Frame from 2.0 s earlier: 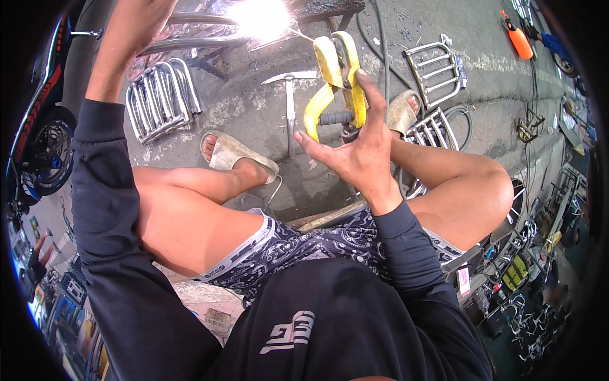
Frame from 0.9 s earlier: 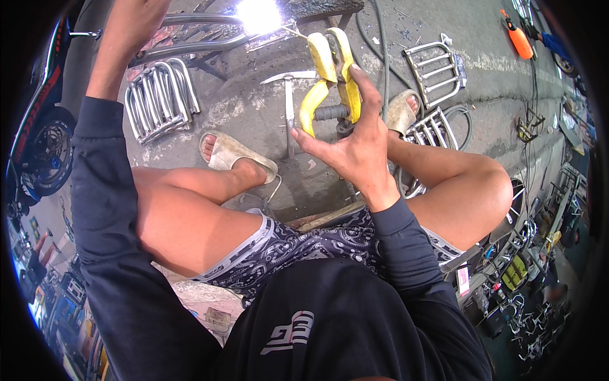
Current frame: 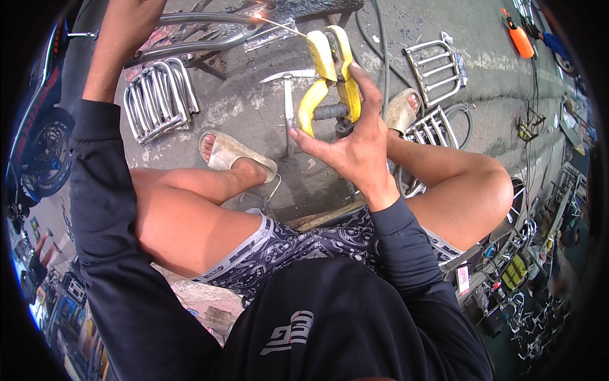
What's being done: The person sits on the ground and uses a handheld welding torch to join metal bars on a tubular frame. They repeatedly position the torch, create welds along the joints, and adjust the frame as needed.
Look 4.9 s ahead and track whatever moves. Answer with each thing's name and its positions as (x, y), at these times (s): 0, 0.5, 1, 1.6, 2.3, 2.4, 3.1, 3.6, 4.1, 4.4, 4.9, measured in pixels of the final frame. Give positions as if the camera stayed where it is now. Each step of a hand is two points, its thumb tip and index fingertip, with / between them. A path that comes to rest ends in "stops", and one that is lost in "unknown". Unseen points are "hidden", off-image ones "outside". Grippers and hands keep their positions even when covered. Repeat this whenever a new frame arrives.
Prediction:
yellow welding electrode holder: (332, 82) (332, 81) (331, 80) (329, 79) (370, 90) (370, 89) (362, 80) (360, 77) stops
tubular steel rack frame: (193, 17) (193, 16) (193, 17) (193, 17) (205, 15) (215, 10) (231, 5) (236, 6) (237, 4) (233, 3) (231, 4)
right hand: (296, 136)/(356, 67) (296, 133)/(355, 65) (297, 132)/(355, 64) (295, 131)/(353, 63) (323, 138)/(394, 75) (323, 136)/(397, 74) (320, 128)/(388, 66) (318, 125)/(384, 64) stops

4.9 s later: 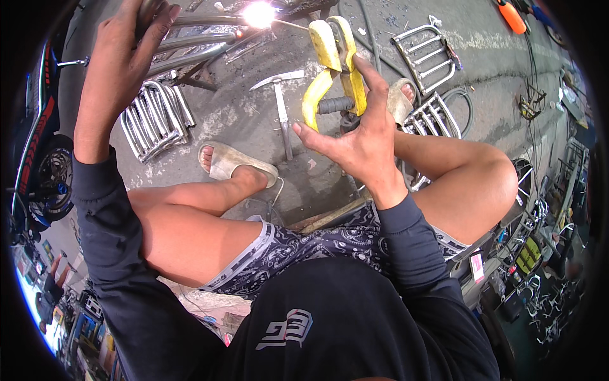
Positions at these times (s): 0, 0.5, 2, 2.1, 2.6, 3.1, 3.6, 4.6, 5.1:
yellow welding electrode holder: (336, 73) (335, 73) (333, 72) (334, 72) (331, 70) (329, 69) (327, 69) (317, 72) (319, 72)
tubular steel rack frame: (202, 21) (202, 21) (190, 22) (190, 22) (188, 21) (188, 21) (182, 21) stops
left hand: (155, 24)/outside (158, 20)/outside (141, 21)/outside (141, 20)/outside (141, 21)/outside (140, 22)/(140, 0) (135, 10)/outside (140, 3)/outside (142, 2)/outside
right hand: (300, 129)/(359, 56) (299, 128)/(358, 54) (296, 129)/(355, 55) (296, 129)/(355, 55) (293, 125)/(356, 50) (294, 123)/(351, 51) (284, 119)/(352, 53) (279, 123)/(341, 56) (278, 124)/(342, 56)

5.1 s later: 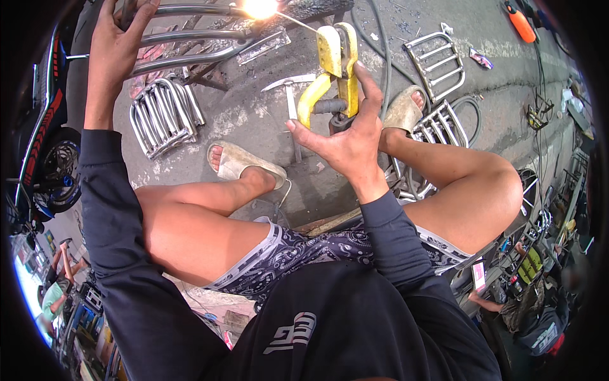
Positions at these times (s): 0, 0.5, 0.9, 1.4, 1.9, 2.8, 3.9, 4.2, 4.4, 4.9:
yellow welding electrode holder: (333, 79) (331, 78) (329, 76) (327, 75) (330, 74) (327, 73) (325, 71) (335, 72) (351, 77) (370, 88)
tubular steel rack frame: (193, 19) (191, 18) (190, 17) (190, 18) (190, 19) (190, 18) (190, 18) (191, 17) (197, 17) (216, 11)
left hand: outside (147, 13)/(140, 4) (147, 9)/(138, 0) (147, 10)/outside (148, 9)/outside (147, 10)/(140, 1) (148, 12)/(140, 2) (149, 10)/outside (148, 14)/outside (163, 27)/(153, 7)
right hand: (291, 129)/(356, 64) (292, 127)/(357, 63) (289, 125)/(353, 62) (286, 123)/(350, 60) (288, 122)/(355, 60) (287, 119)/(350, 57) (286, 117)/(350, 57) (288, 120)/(358, 59) (298, 128)/(379, 64) (319, 135)/(402, 78)

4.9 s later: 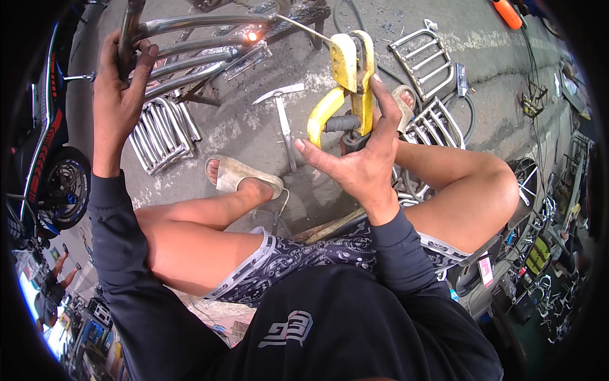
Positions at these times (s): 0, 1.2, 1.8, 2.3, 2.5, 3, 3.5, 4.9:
yellow welding electrode holder: (346, 92) (331, 79) (321, 78) (348, 98) (323, 76) (323, 75) (342, 91) (333, 82)
left hand: (149, 52)/(139, 33) (163, 63)/(153, 26) (157, 64)/(147, 26) (144, 57)/(132, 32) (149, 54)/(135, 25) (149, 54)/(140, 23) (151, 59)/(141, 28) (156, 58)/(150, 33)
right hand: (302, 143)/(376, 78) (291, 132)/(356, 64) (289, 132)/(342, 64) (321, 149)/(365, 73) (299, 118)/(340, 60) (293, 116)/(343, 61) (304, 150)/(360, 73) (298, 136)/(353, 61)

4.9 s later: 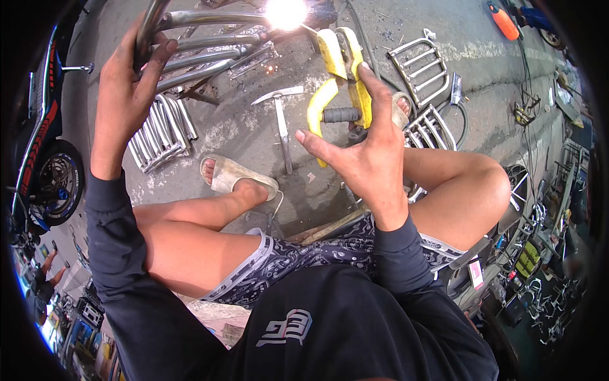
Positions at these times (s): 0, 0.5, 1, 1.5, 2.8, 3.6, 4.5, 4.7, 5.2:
yellow welding electrode holder: (342, 86) (342, 87) (338, 86) (342, 84) (340, 82) (332, 84) (330, 82) stops
tubular steel rack frame: (217, 30) (218, 28) (218, 28) (217, 26) (214, 24) (210, 23) stops
left hand: (164, 49)/(159, 23) (160, 46)/(159, 20) (163, 45)/(158, 16) (160, 42)/(157, 13) (155, 35)/(153, 6) (156, 27)/outside stops
right hand: (305, 136)/(362, 67) (303, 140)/(362, 70) (302, 137)/(358, 70) (299, 136)/(365, 69) (297, 130)/(362, 67) (294, 130)/(352, 70) (292, 132)/(352, 67) (291, 130)/(350, 66) (291, 123)/(349, 62)

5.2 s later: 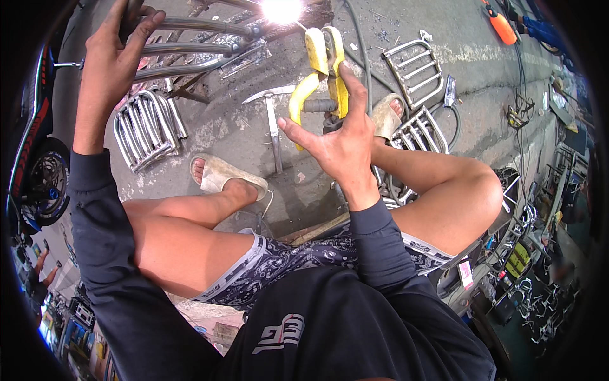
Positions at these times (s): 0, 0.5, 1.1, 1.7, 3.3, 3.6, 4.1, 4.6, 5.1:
yellow welding electrode holder: (322, 81) (325, 80) (322, 82) (322, 80) (321, 79) (318, 80) (316, 79) (317, 76) (351, 78)
right hand: (282, 125)/(344, 65) (283, 125)/(347, 65) (283, 126)/(343, 67) (282, 125)/(343, 65) (281, 123)/(342, 63) (279, 124)/(340, 64) (278, 122)/(338, 63) (279, 119)/(338, 62) (296, 113)/(376, 66)

